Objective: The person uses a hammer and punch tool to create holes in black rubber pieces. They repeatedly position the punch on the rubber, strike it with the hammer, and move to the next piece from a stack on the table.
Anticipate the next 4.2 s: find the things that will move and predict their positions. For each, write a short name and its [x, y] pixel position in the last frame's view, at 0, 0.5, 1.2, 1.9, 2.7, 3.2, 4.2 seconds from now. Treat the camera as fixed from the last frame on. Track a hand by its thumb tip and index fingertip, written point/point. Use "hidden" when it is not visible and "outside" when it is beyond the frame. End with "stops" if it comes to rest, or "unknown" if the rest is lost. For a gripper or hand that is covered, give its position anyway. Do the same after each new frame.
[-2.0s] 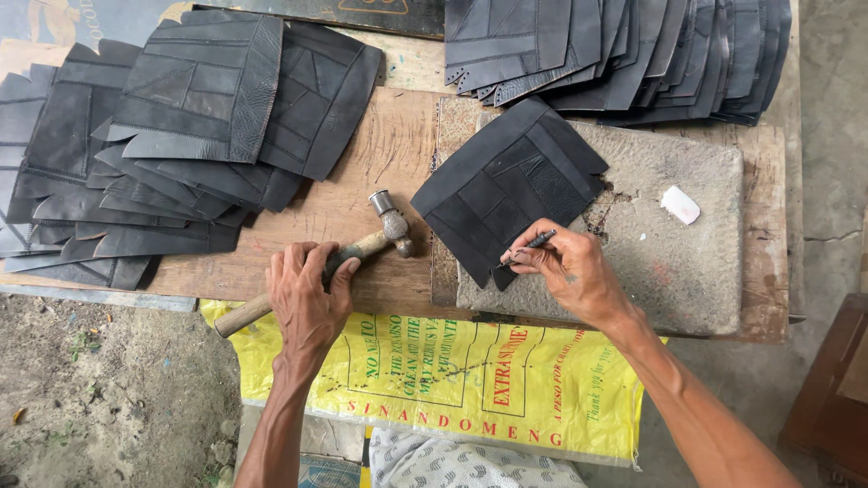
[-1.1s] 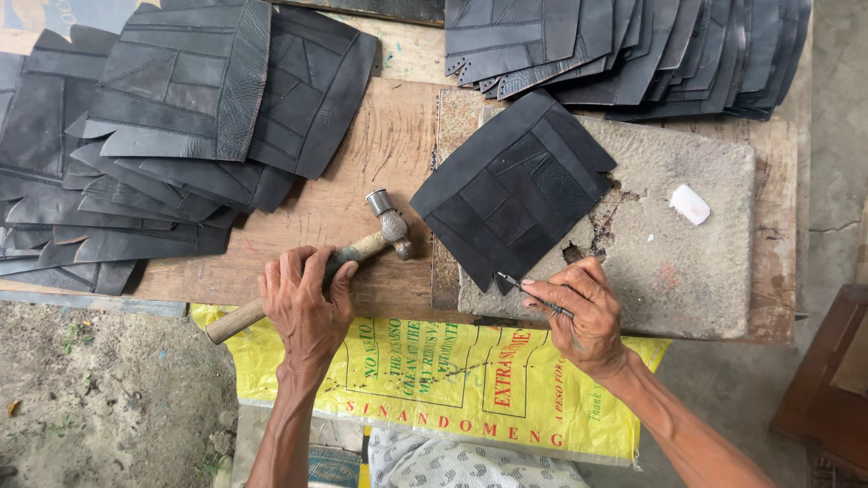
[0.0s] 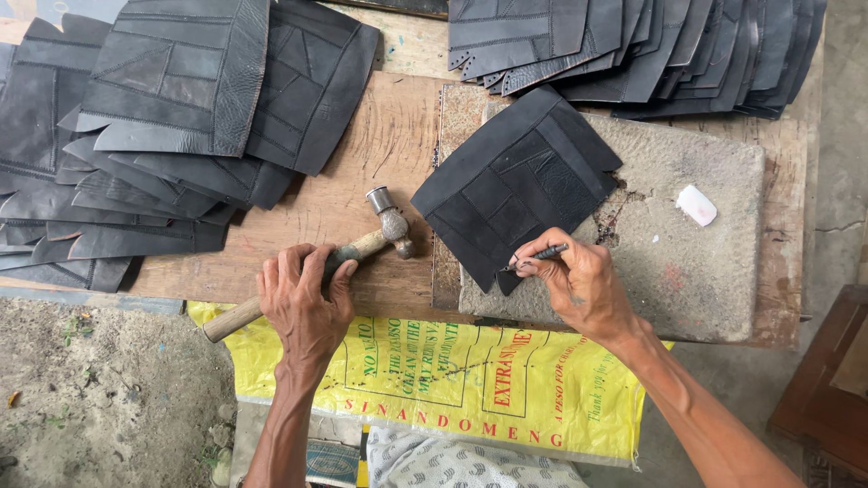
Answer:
ball-peen hammer with wooden handle: [335, 260] [335, 263] [322, 270] [492, 273] [434, 273] [434, 274] [521, 254]
left hand: [352, 261]/[331, 247] [359, 270]/[333, 250] [345, 272]/[318, 267] [486, 320]/[467, 263] [455, 292]/[439, 271] [454, 294]/[440, 269] [542, 298]/[509, 261]

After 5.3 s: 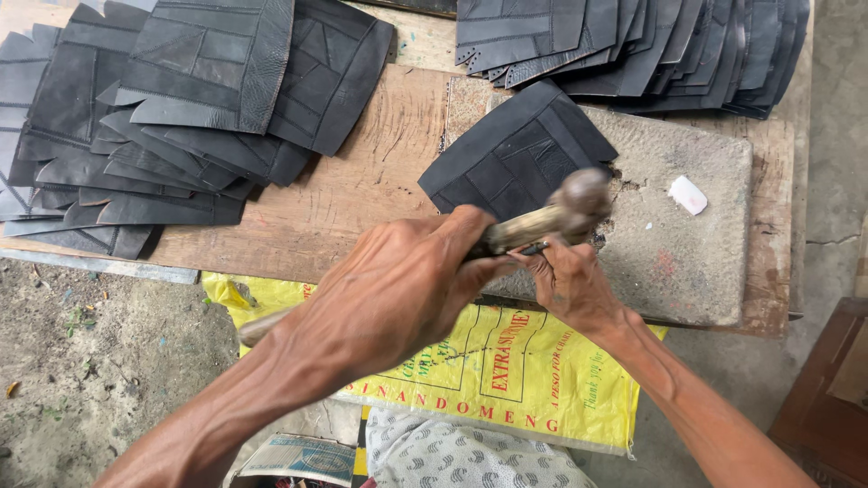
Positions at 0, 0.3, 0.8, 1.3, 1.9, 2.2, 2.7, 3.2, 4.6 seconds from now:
ball-peen hammer with wooden handle: [481, 244] [482, 255] [472, 248] [485, 259] [548, 231] [469, 248] [456, 237] [453, 236] [587, 218]
left hand: [504, 268]/[467, 257] [509, 268]/[480, 268] [488, 269]/[456, 257] [524, 268]/[492, 261] [541, 273]/[522, 235] [483, 269]/[450, 266] [471, 258]/[448, 250] [468, 258]/[440, 253] [581, 281]/[558, 214]
right hand: [528, 258]/[524, 252] [525, 258]/[521, 252] [532, 247]/[523, 242] [518, 256]/[517, 253] [517, 269]/[521, 258] [527, 245]/[525, 244] [516, 230]/[515, 238] [526, 229]/[524, 249] [521, 272]/[515, 239]

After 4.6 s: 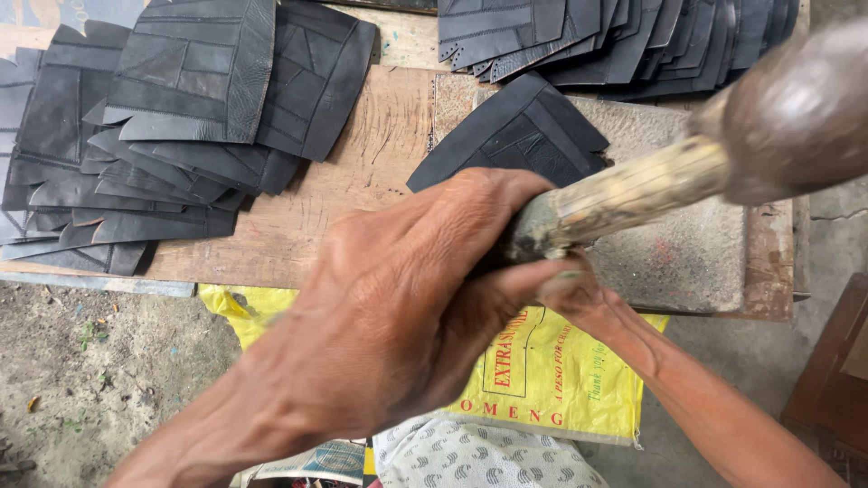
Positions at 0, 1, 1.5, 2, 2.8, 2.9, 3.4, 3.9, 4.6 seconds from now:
ball-peen hammer with wooden handle: [563, 217] [435, 224] [434, 223] [487, 259] [433, 250] [433, 248] [435, 245] [457, 240] [495, 245]
left hand: [559, 284]/[534, 213] [453, 246]/[433, 223] [450, 245]/[428, 227] [503, 281]/[472, 258] [448, 272]/[427, 258] [447, 271]/[430, 249] [451, 267]/[425, 255] [471, 270]/[442, 253] [500, 285]/[476, 248]
right hand: [516, 266]/[510, 231] [506, 243]/[506, 245] [504, 247]/[502, 245] [507, 260]/[500, 246] [504, 241]/[497, 242] [500, 243]/[497, 241] [495, 241]/[498, 239] [494, 252]/[497, 242] [511, 260]/[505, 246]

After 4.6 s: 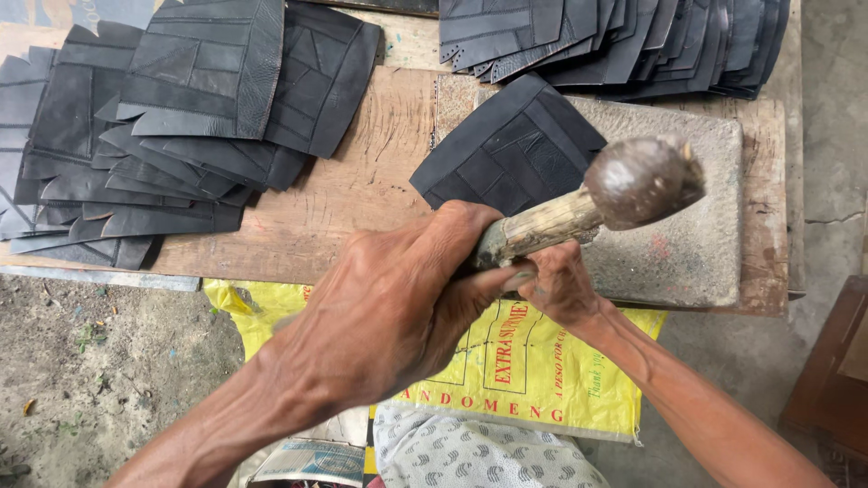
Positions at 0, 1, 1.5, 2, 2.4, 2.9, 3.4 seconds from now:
ball-peen hammer with wooden handle: [502, 241] [450, 256] [442, 254] [450, 250] [461, 257] [329, 253] [318, 262]
black patchwork rubber piece: [509, 160] [509, 160] [509, 160] [509, 160] [509, 160] [509, 160] [487, 191]
left hand: [506, 281]/[483, 245] [462, 277]/[430, 275] [458, 271]/[426, 268] [467, 269]/[434, 265] [482, 264]/[455, 264] [352, 249]/[339, 228] [429, 223]/[423, 199]
right hand: [513, 264]/[507, 250] [514, 236]/[505, 235] [517, 236]/[508, 237] [502, 242]/[499, 245] [499, 243]/[500, 238] [615, 170]/[613, 163] [606, 191]/[598, 193]

